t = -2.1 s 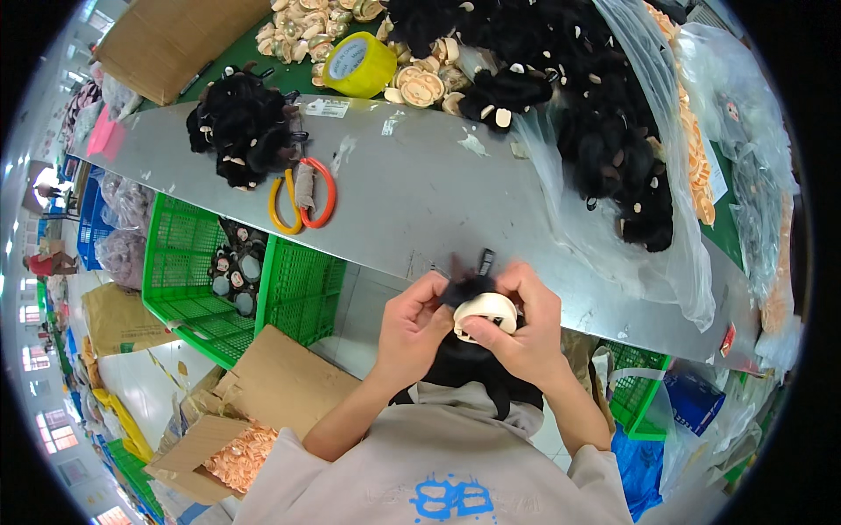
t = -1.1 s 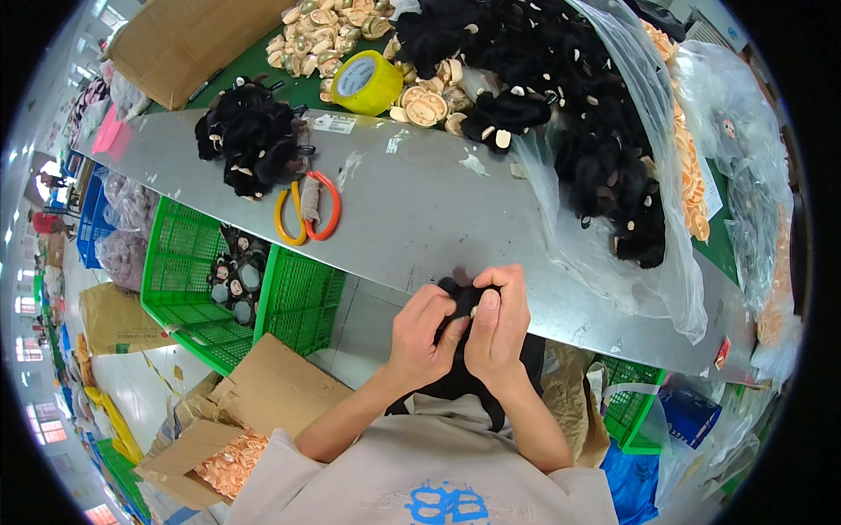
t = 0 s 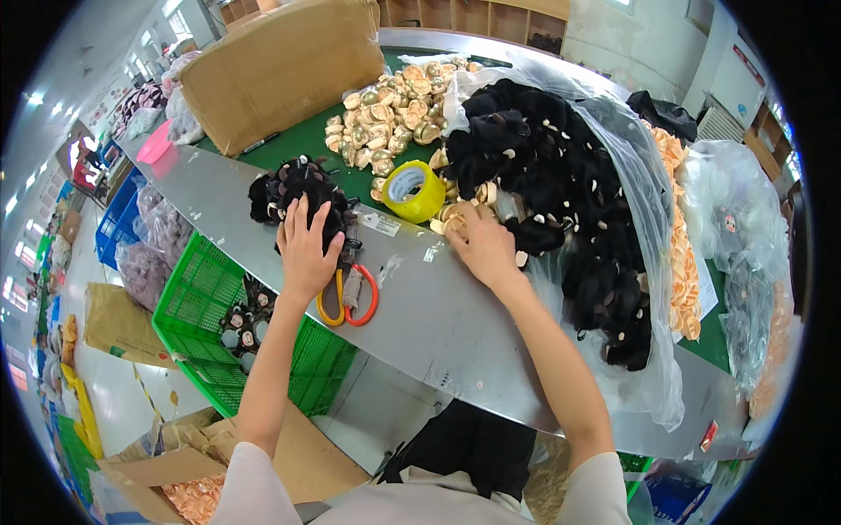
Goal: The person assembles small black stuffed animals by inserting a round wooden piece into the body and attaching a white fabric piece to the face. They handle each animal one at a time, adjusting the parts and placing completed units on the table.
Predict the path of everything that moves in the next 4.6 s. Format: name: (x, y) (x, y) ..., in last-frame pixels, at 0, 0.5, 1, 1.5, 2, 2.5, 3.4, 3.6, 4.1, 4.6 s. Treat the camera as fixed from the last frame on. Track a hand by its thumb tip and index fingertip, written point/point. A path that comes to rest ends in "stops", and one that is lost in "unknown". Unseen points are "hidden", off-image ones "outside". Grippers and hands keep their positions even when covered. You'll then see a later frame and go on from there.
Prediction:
black plush animal with horns: hidden (468, 166) (511, 190) (510, 396) (480, 409) (480, 422) (462, 420) (463, 415) (468, 423) (464, 423)
round cream and gold face piece: (456, 222) (527, 324) (571, 442) (553, 387) (539, 408) (530, 420) (516, 416) (555, 440) (524, 431) (514, 444)
left hand: (337, 237)/(324, 205) (405, 224)/(399, 192) (492, 194)/(492, 177) (473, 427)/(468, 409) (489, 423)/(483, 393) (467, 418)/(479, 396) (450, 393)/(467, 379) (475, 414)/(478, 389) (478, 424)/(480, 404) (467, 419)/(475, 415)
right hand: (453, 232)/(461, 220) (517, 319)/(521, 306) (567, 432)/(569, 424) (534, 380)/(530, 370) (516, 409)/(522, 397) (506, 412)/(506, 412) (508, 410)/(512, 399) (552, 428)/(554, 411) (509, 428)/(518, 406) (497, 439)/(509, 420)

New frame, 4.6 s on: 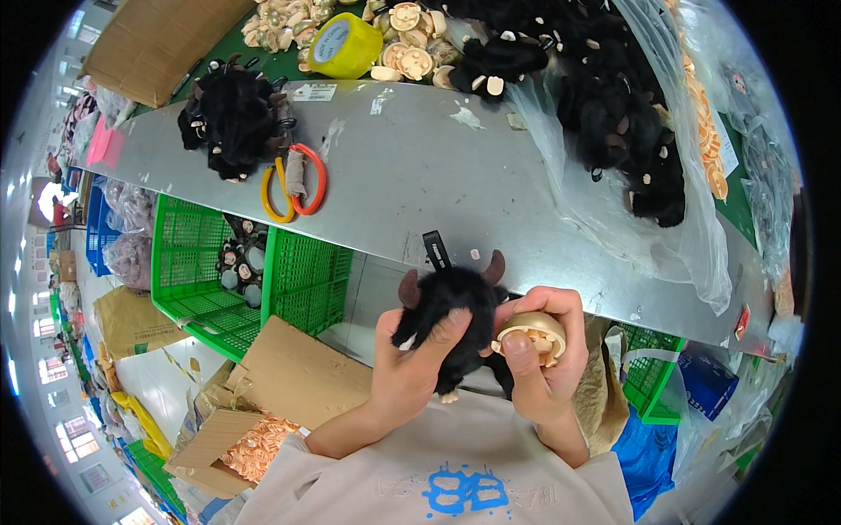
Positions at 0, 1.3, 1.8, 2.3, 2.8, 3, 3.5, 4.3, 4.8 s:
black plush animal with horns: (453, 319) (454, 317) (453, 302) (483, 334) (480, 339) (479, 340) (483, 345) (468, 322) (461, 320)
round cream and gold face piece: (531, 340) (516, 340) (489, 315) (532, 311) (521, 309) (520, 311) (525, 312) (507, 323) (504, 306)
left hand: (460, 310)/(473, 301) (478, 321)/(474, 308) (458, 288)/(475, 287) (475, 325)/(491, 299) (465, 329)/(477, 310) (466, 334)/(475, 328) (480, 354)/(481, 353) (479, 318)/(487, 307) (463, 308)/(467, 297)
right hand: (505, 336)/(519, 304) (488, 326)/(507, 299) (459, 330)/(482, 273) (519, 327)/(516, 284) (530, 331)/(504, 279) (529, 333)/(502, 281) (528, 339)/(512, 279) (511, 332)/(502, 295) (486, 311)/(507, 273)

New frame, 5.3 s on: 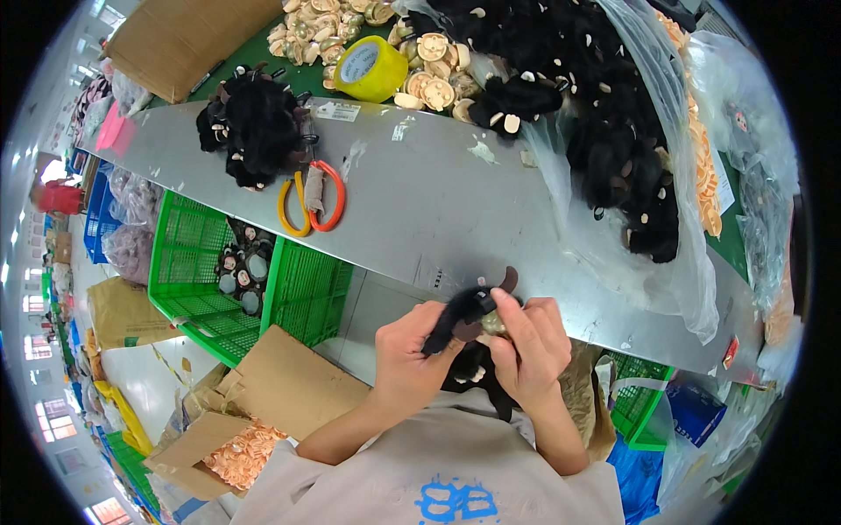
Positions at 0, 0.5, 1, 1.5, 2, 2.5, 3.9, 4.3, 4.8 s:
black plush animal with horns: (467, 331) (476, 330) (483, 339) (488, 350) (480, 381) (497, 360) (506, 392) (494, 381) (505, 382)
round cream and gold face piece: (495, 323) (506, 337) (504, 358) (499, 372) hidden hidden (507, 400) (497, 382) (514, 386)
left hand: (468, 330)/(464, 315) (482, 340)/(473, 318) (483, 358)/(481, 328) (484, 368)/(487, 323) (471, 388)/(492, 347) (486, 375)/(517, 335) (486, 408)/(495, 371) (496, 388)/(492, 366) (494, 390)/(508, 349)
right hand: (489, 327)/(500, 291) (511, 348)/(517, 299) (517, 381)/(482, 319) (492, 402)/(489, 344) (470, 424)/(493, 377) (502, 395)/(513, 360) (532, 394)/(504, 365) (516, 389)/(493, 344) (539, 389)/(504, 347)

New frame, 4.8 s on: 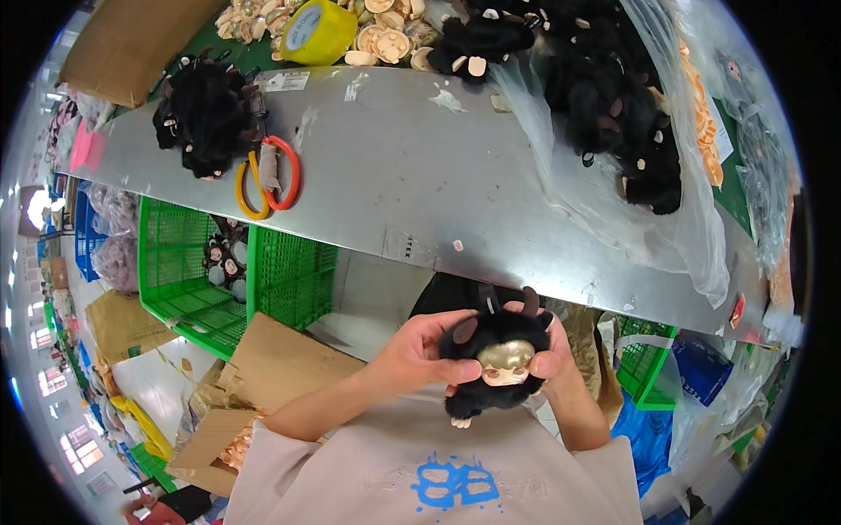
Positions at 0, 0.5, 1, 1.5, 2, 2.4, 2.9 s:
black plush animal with horns: (494, 358) (511, 353) (503, 361) (489, 375) (470, 396) (467, 365) (457, 351)
round cream and gold face piece: (505, 362) (528, 374) hidden hidden hidden hidden hidden
left hand: (480, 370)/(495, 321) (499, 381)/(496, 350) (506, 401)/(483, 345) (478, 400)/(475, 359) (462, 416)/(460, 375) (466, 390)/(447, 346) (462, 367)/(437, 334)
right hand: (532, 366)/(491, 318) (520, 413)/(502, 341) (485, 394)/(500, 354) (486, 414)/(500, 379) (468, 426)/(489, 415) (453, 379)/(484, 368) (462, 367)/(472, 349)

